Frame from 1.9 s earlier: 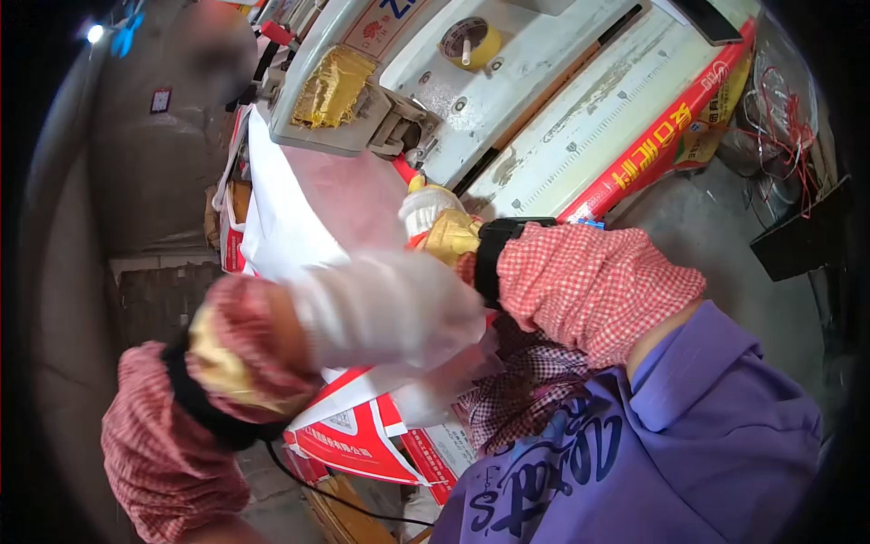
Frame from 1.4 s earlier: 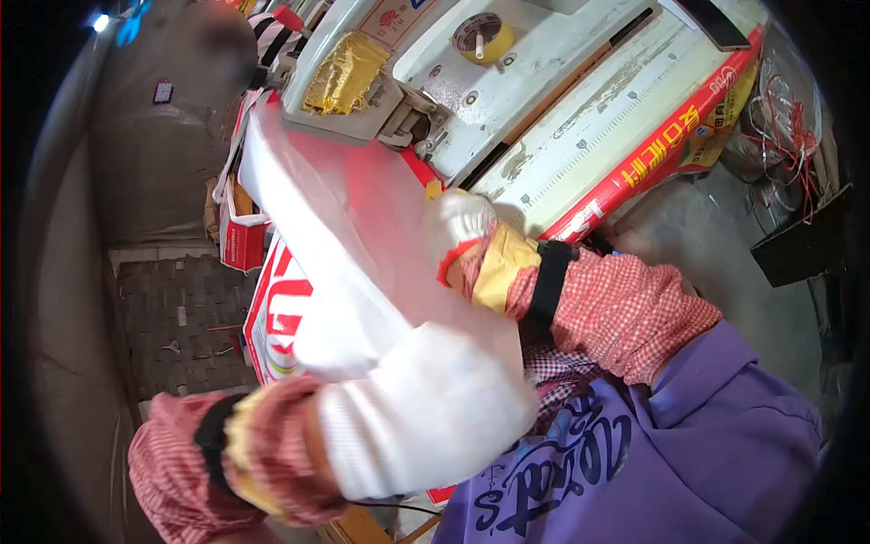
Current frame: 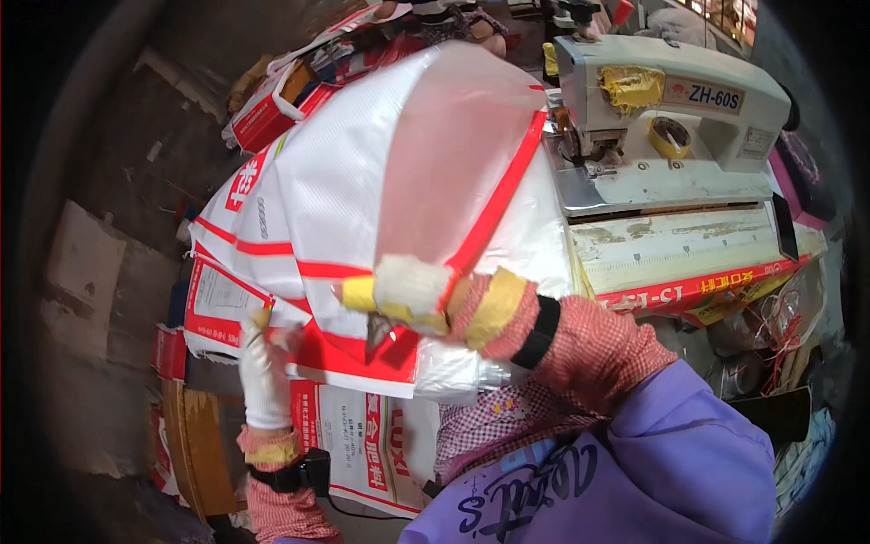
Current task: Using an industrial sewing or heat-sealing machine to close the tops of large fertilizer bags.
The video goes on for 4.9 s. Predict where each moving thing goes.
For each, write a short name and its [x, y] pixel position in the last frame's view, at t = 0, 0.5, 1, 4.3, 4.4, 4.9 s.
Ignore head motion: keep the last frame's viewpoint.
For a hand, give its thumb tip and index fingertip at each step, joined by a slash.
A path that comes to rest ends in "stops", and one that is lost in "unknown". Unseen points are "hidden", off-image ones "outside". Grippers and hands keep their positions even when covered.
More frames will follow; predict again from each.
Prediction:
red and white LUXI fertilizer bag with clear liner: [333, 204] [272, 311] [333, 316] [329, 447] [325, 452] [377, 474]
left hand: [251, 330]/[272, 310] [212, 368]/[222, 367] [333, 474]/[364, 466] [449, 519]/[453, 517] [445, 518]/[449, 517] [423, 514]/[420, 518]
right hand: [342, 296]/[379, 317] [382, 473]/[366, 455] [553, 259]/[547, 243] [438, 354]/[436, 347] [442, 354]/[441, 347] [452, 427]/[435, 412]

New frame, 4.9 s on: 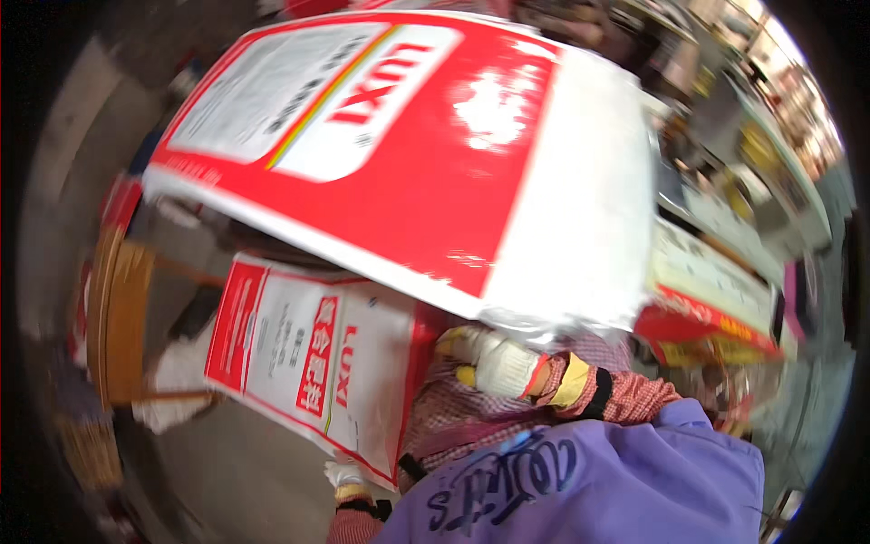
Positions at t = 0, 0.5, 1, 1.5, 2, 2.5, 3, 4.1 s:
red and white LUXI fertilizer bag with clear liner: [367, 116] [388, 112] [385, 97] [377, 98] [363, 112] [345, 126] [344, 178] [317, 125]
left hand: [352, 453]/[346, 455] [515, 257]/[510, 227] [498, 190]/[486, 183] [535, 194]/[517, 182] [459, 76]/[447, 87] [411, 408]/[418, 406] [614, 87]/[636, 65] outside
right hand: [464, 369]/[447, 345] [612, 281]/[598, 270] [536, 198]/[532, 205] [548, 188]/[538, 205] [520, 194]/[523, 182] [523, 119]/[523, 126] [557, 108]/[541, 105] [401, 356]/[383, 337]

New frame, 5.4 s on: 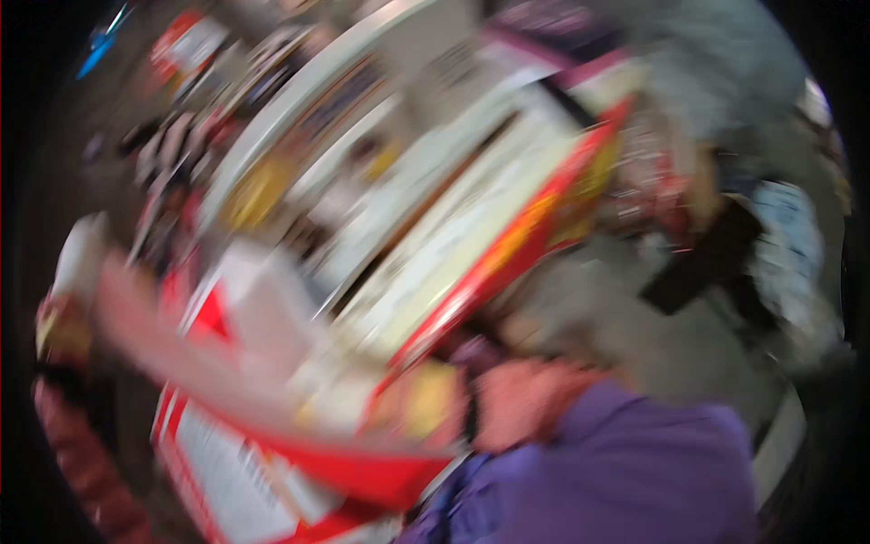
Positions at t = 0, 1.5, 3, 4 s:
red and white LUXI fertilizer bag with clear liner: [279, 456] [284, 443] [255, 444] [245, 436]
left hand: [125, 217]/[123, 204] [283, 294]/[282, 296] [272, 396]/[263, 394] [409, 524]/[407, 518]
right hand: [334, 404]/[329, 393] [482, 423]/[481, 413] [307, 314]/[310, 306] [319, 338]/[327, 316]

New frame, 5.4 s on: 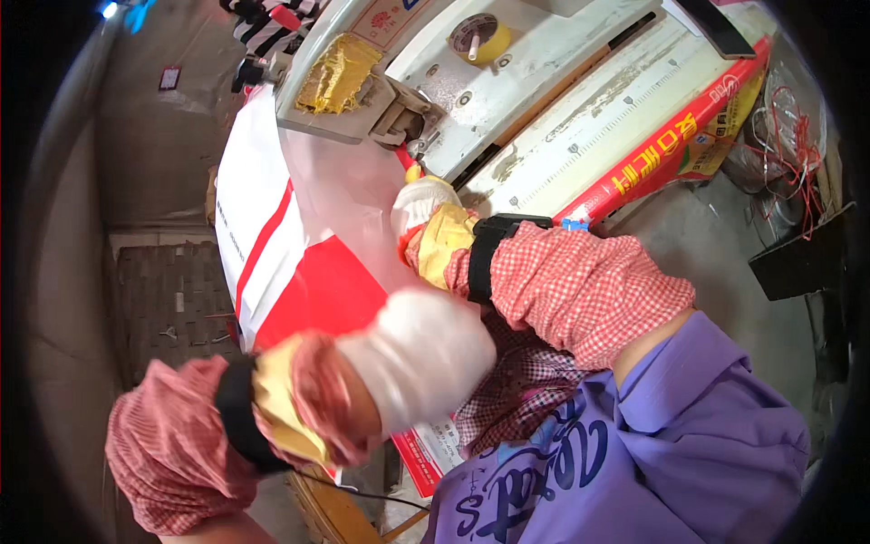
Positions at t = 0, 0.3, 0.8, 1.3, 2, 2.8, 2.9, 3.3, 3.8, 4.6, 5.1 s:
red and white LUXI fertilizer bag with clear liner: [302, 279] [304, 289] [289, 254] [302, 261] [277, 218] [334, 296] [333, 298] [318, 386] [414, 483] [451, 443] [456, 440]
left hand: [436, 376]/[426, 376] [431, 413]/[421, 404] [407, 314]/[416, 305] [455, 347]/[446, 342] [308, 267]/[309, 267] [291, 431]/[299, 420] [297, 434]/[309, 423] [327, 514]/[336, 507] [518, 513]/[520, 509] [558, 479]/[563, 482] [533, 471]/[533, 476]
right hand: [423, 201]/[427, 190] [444, 180]/[441, 169] [434, 198]/[422, 206] [454, 192]/[437, 195] [386, 218]/[363, 176] [408, 487]/[400, 459] [426, 482]/[413, 454] [400, 301]/[402, 288] [416, 403]/[419, 390] [449, 355]/[456, 360] [446, 378]/[447, 375]

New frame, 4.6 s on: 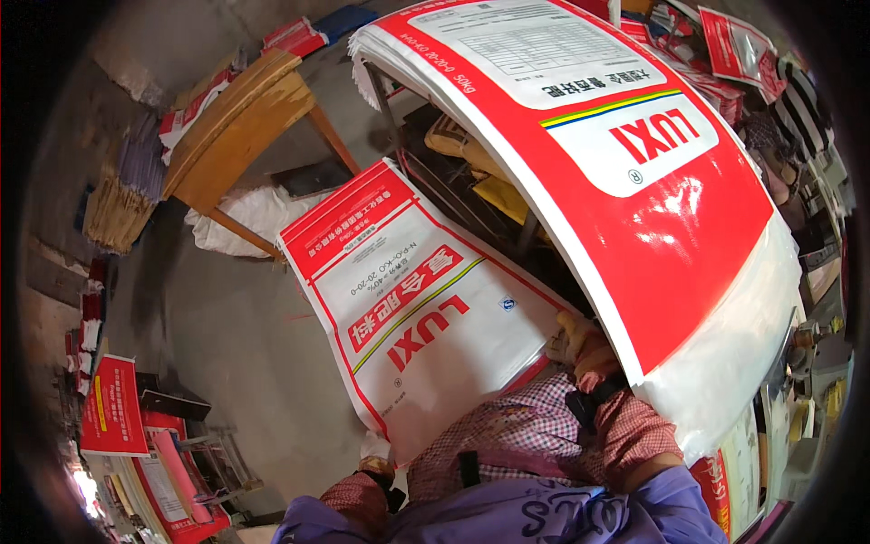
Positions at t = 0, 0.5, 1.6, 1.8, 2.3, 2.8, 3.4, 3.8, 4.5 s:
red and white LUXI fertilizer bag with clear liner: [408, 302] [422, 315] stops
red and white LUXI fertilizer bag with clear liner: [632, 129] [632, 129] [643, 138] [638, 134] [632, 121] [594, 152] [564, 189] [540, 170] [628, 219]
left hand: [381, 433]/[376, 436] [386, 405]/[376, 403] [714, 297]/[704, 289] [737, 304]/[719, 303] [751, 243]/[745, 231] [547, 429]/[556, 439] [765, 289]/[775, 293] [780, 252]/[784, 249] unknown
right hand: [556, 312]/[550, 320] [590, 366]/[583, 358] [718, 321]/[711, 309] [707, 310]/[702, 299] [617, 363]/[614, 336] [756, 268]/[761, 259] [744, 272]/[744, 250] [697, 257]/[697, 236] [738, 438]/[749, 407]

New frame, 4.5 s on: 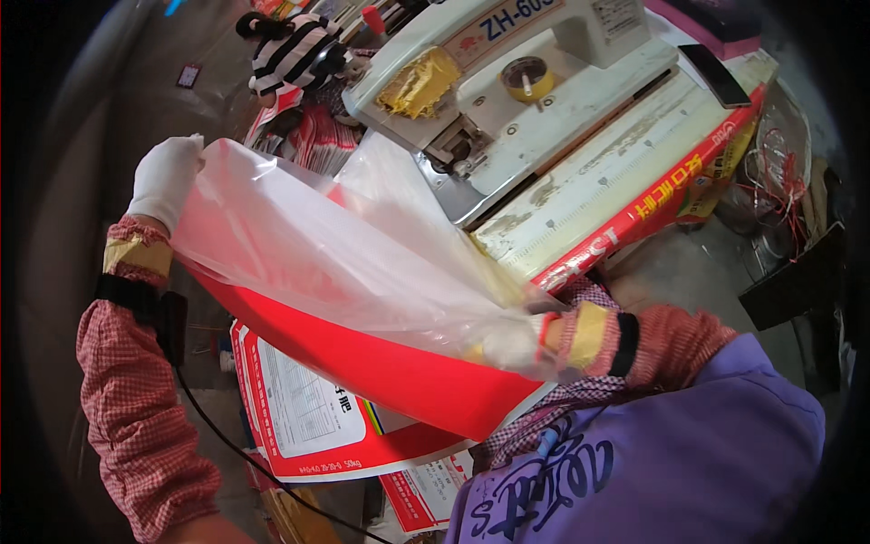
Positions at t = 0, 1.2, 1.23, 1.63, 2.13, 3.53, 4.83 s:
red and white LUXI fertilizer bag with clear liner: [347, 381] [355, 396] [348, 403] [413, 368] [413, 363] [351, 331] [325, 245]
left hand: [199, 142]/[188, 167] [215, 135]/[214, 143] [230, 129]/[227, 135] [412, 162]/[407, 158] [422, 163]/[424, 156] [409, 318]/[434, 297] [423, 320]/[413, 305]
right hand: [439, 353]/[424, 324] [413, 301]/[419, 297] [398, 318]/[401, 312] [579, 351]/[569, 339] [598, 328]/[596, 322] [465, 207]/[461, 202] [483, 204]/[488, 196]

